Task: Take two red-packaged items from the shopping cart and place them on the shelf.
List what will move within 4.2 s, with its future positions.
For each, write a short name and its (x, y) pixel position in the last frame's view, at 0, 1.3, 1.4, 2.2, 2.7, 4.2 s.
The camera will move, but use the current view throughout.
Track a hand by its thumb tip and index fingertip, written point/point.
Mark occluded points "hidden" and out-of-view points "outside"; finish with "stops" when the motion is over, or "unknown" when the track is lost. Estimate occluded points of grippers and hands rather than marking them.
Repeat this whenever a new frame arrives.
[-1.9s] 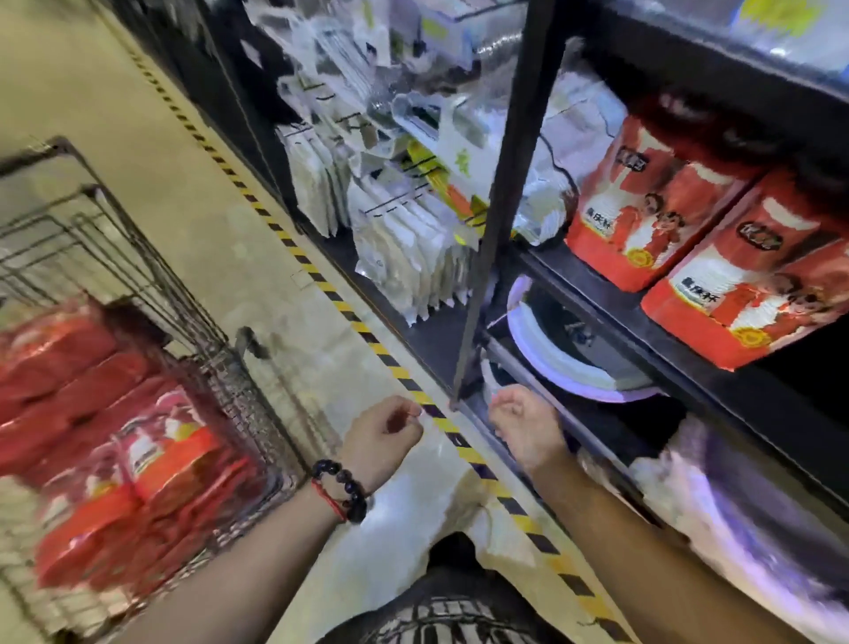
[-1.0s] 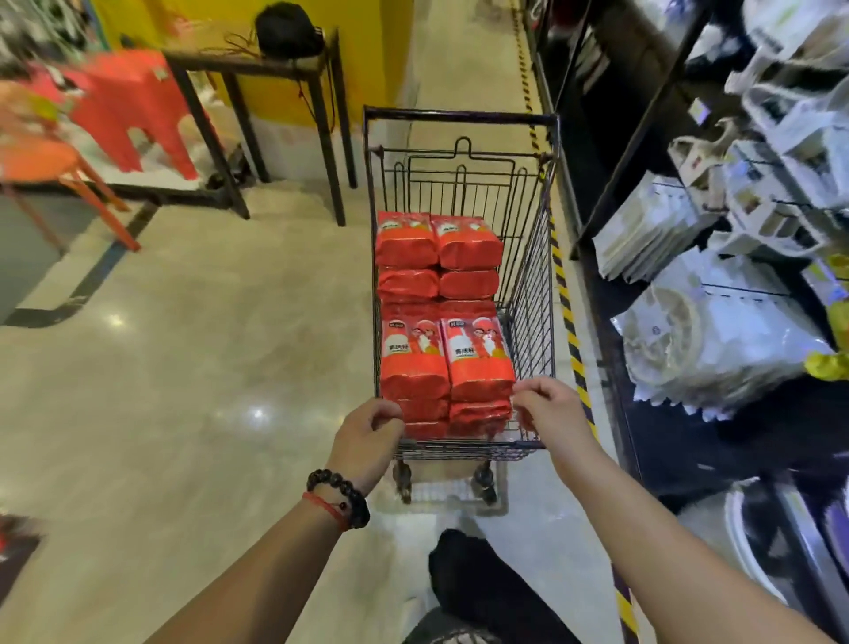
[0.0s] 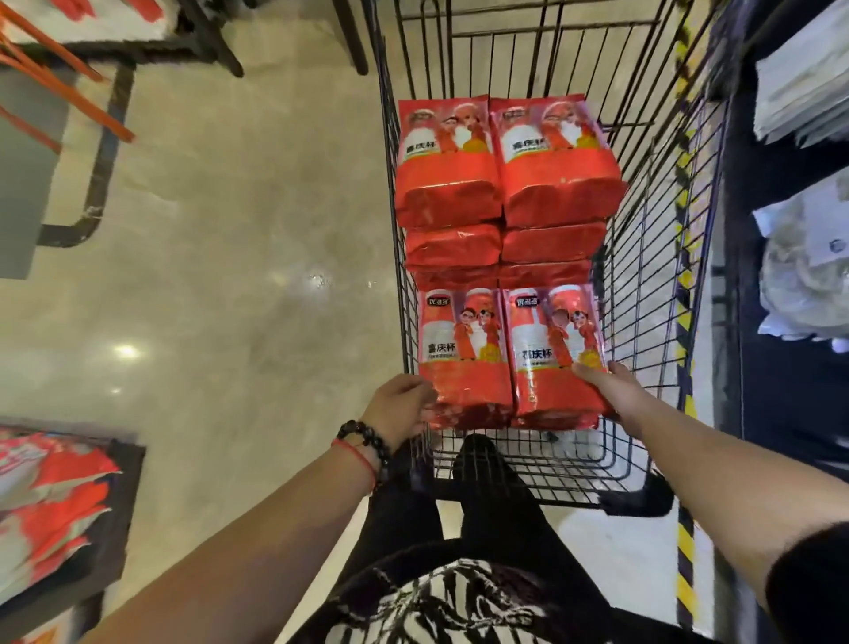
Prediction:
red pack of paper cups: (554, 353) (315, 344) (324, 341) outside outside hidden
red pack of paper cups: (464, 353) (463, 355) (464, 367) outside outside hidden
left hand: (432, 394)/(437, 391) (308, 332)/(307, 313) (317, 327)/(321, 310) outside/(652, 625) outside unknown
right hand: (569, 372)/(592, 369) (456, 346)/(485, 355) (456, 363)/(486, 367) outside outside unknown

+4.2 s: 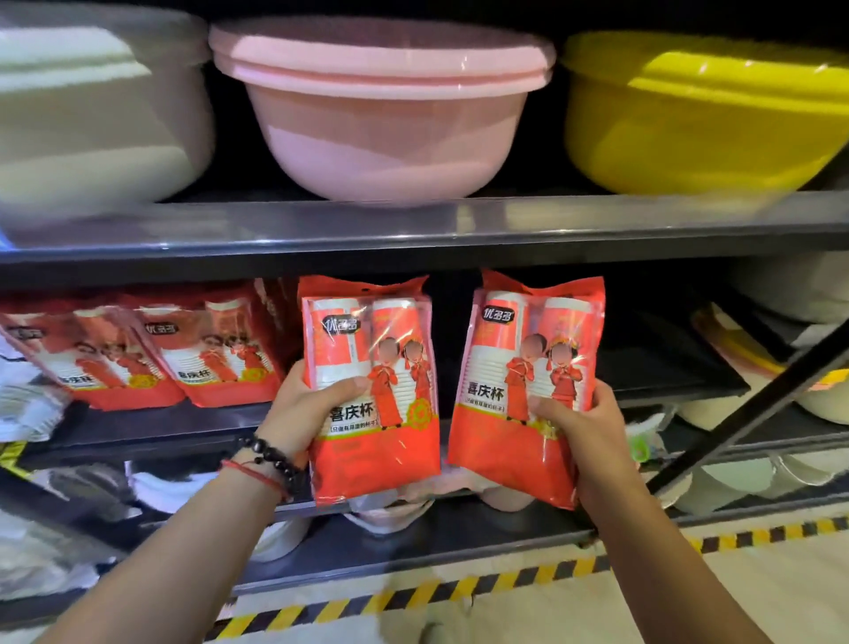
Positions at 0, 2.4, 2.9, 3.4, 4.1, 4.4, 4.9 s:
red pack of paper cups: (370, 389) hidden hidden hidden (377, 286) (377, 286) hidden
red pack of paper cups: (527, 388) (443, 243) (442, 254) (444, 263) (449, 282) (449, 282) hidden
right hand: (525, 404)/(555, 377) (449, 272)/(466, 242) (456, 269)/(466, 245) (460, 319)/(461, 313) (403, 411)/(395, 405) (313, 491)/(297, 495) unknown

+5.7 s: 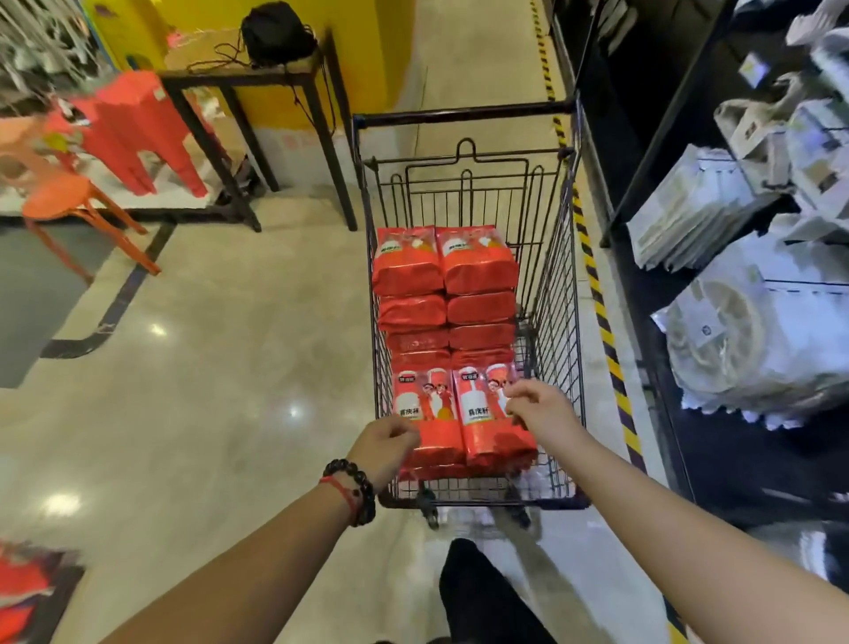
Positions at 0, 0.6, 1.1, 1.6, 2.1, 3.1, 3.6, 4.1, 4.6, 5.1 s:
red pack of paper cups: (492, 410) (492, 410) (494, 415) (461, 401) (346, 409) (375, 416) (452, 430) (601, 631) outside hidden
red pack of paper cups: (427, 414) (427, 414) (427, 414) (427, 414) (427, 415) (499, 438) (617, 536) outside hidden hidden
left hand: (414, 436)/(420, 442) (416, 419)/(424, 416) (406, 418)/(412, 420) (431, 373)/(412, 383) (344, 392)/(337, 386) (382, 398)/(372, 392) (457, 423)/(453, 404) outside/(627, 611) outside unknown
right hand: (509, 404)/(502, 398) (510, 396)/(515, 398) (494, 428)/(517, 446) (471, 420)/(472, 415) (449, 403)/(456, 403) (494, 438)/(514, 428) (592, 552)/(619, 538) outside unknown

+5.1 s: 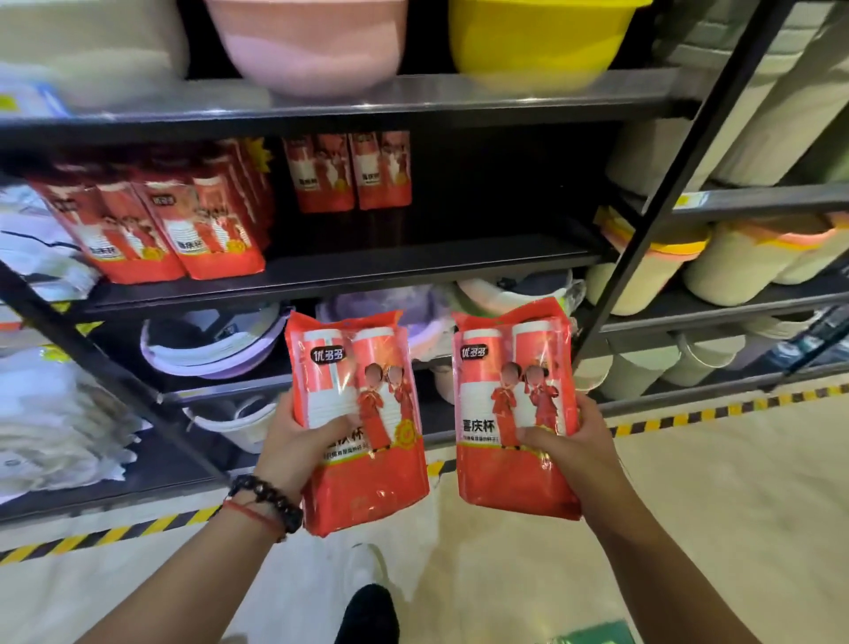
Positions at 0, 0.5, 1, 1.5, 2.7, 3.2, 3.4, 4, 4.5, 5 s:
red pack of paper cups: (358, 420) (253, 251) (269, 197) (298, 189) (310, 182) (311, 179) (312, 177) (312, 179) (313, 179) (306, 177)
red pack of paper cups: (516, 409) (356, 226) (364, 189) (373, 174) (386, 181) (370, 171) (365, 167) (368, 170) (366, 169) (370, 176)
left hand: (361, 423)/(334, 389) (283, 288)/(267, 272) (297, 229)/(277, 211) (316, 221)/(285, 194) (307, 191)/(281, 172) (310, 190)/(285, 171) (310, 192)/(287, 170) (311, 201)/(288, 178) (309, 200)/(290, 185) (326, 241)/(315, 237)
right hand: (511, 435)/(544, 395) (414, 291)/(437, 255) (411, 239)/(438, 224) (405, 220)/(428, 204) (414, 225)/(418, 211) (392, 201)/(403, 179) (386, 194)/(399, 174) (392, 195)/(393, 178) (387, 191)/(394, 178) (407, 229)/(410, 231)

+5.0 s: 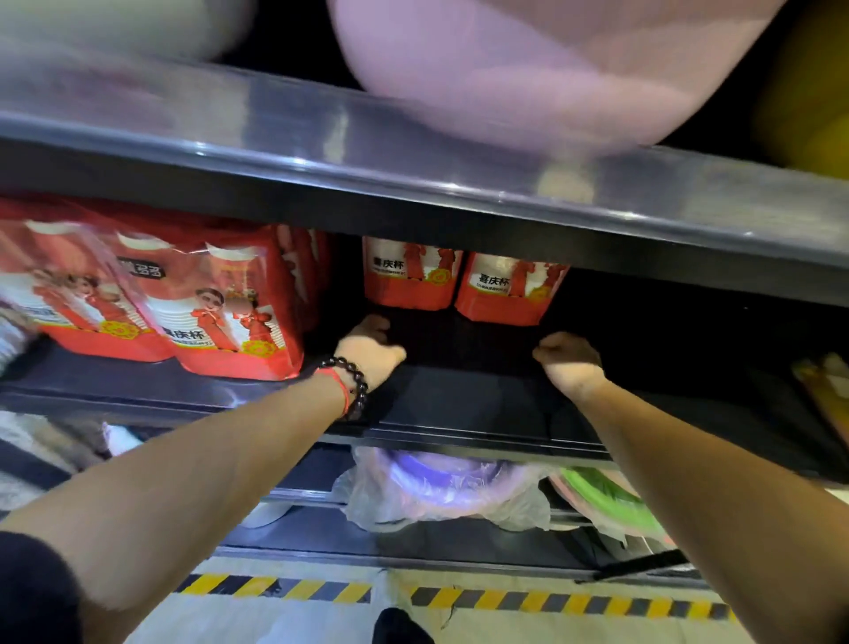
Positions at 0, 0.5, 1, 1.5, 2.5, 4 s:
left hand: (408, 356)/(390, 333) (366, 464)/(373, 460) outside unknown
right hand: (533, 353)/(534, 352) (469, 439)/(448, 447) outside unknown

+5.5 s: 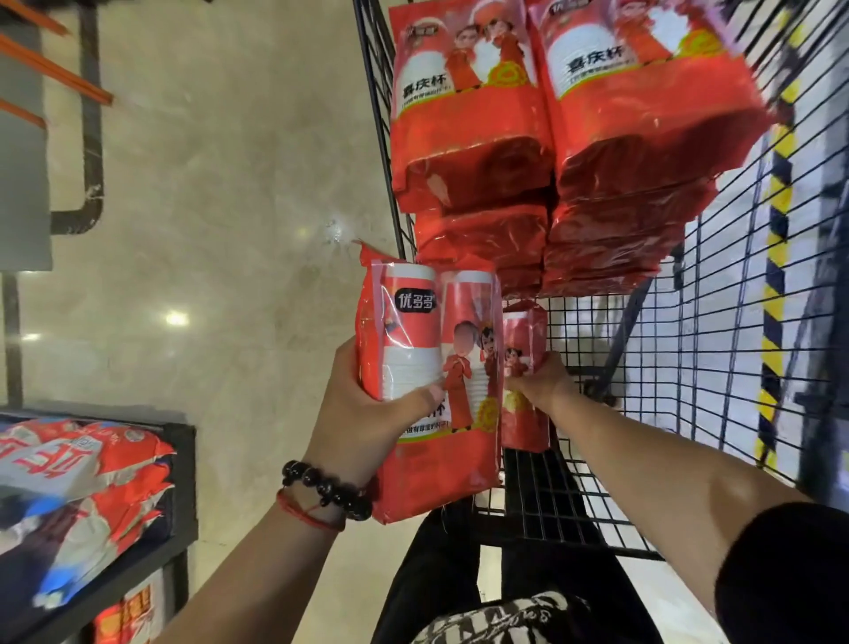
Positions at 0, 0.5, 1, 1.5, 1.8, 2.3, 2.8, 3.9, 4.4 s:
red pack of paper cups: (428, 385) (489, 401) (612, 611) outside hidden hidden hidden hidden hidden
red pack of paper cups: (523, 376) (611, 379) outside hidden hidden hidden hidden hidden hidden
left hand: (449, 399)/(396, 337) (512, 425)/(471, 350) outside/(616, 531) unknown
right hand: (495, 389)/(516, 371) (596, 378)/(640, 360) outside unknown

